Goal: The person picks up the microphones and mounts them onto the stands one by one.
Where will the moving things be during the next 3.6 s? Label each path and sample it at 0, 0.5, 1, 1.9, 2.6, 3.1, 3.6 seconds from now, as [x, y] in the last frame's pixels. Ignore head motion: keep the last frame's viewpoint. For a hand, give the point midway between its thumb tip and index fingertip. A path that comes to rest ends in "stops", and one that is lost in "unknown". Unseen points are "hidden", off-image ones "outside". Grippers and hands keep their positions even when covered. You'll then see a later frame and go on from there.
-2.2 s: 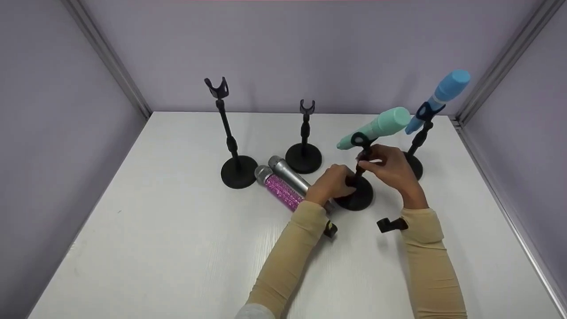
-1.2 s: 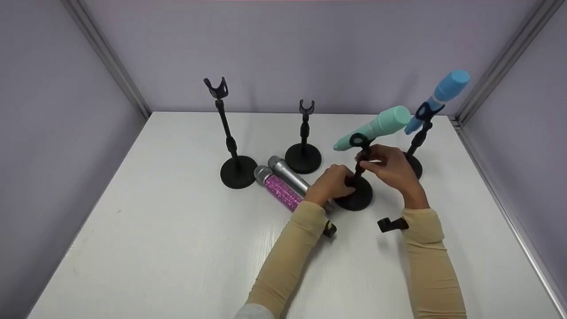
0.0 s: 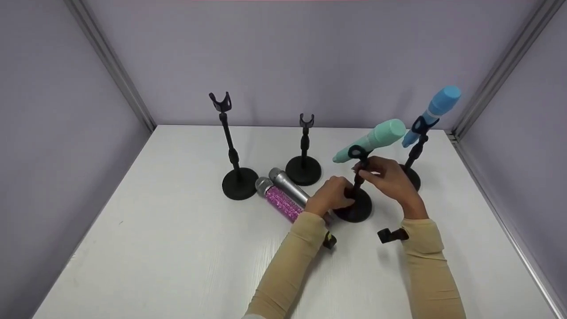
black stand with mint green microphone: [361, 169] [362, 169] [364, 165] [365, 163] [366, 158] stops
left hand: [353, 199] [352, 199] [353, 197] [353, 199] [353, 198] [353, 198] [368, 179]
right hand: [356, 171] [357, 169] [360, 163] [364, 151] [366, 142] stops

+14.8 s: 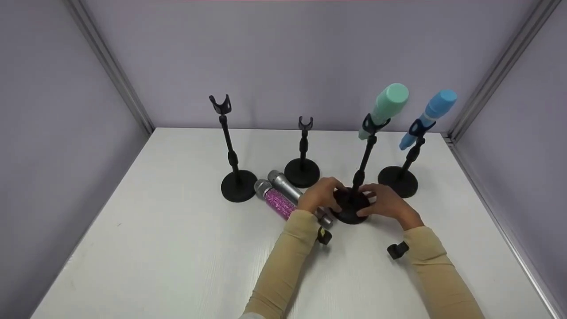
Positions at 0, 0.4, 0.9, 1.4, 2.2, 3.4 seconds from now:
black stand with mint green microphone: [365, 159] [365, 160] [365, 159] [367, 156] [369, 146] [372, 137]
left hand: [341, 201] [340, 201] [339, 201] [342, 198] [345, 189] [348, 179]
right hand: [357, 202] [356, 205] [356, 206] [358, 203] [360, 193] [363, 182]

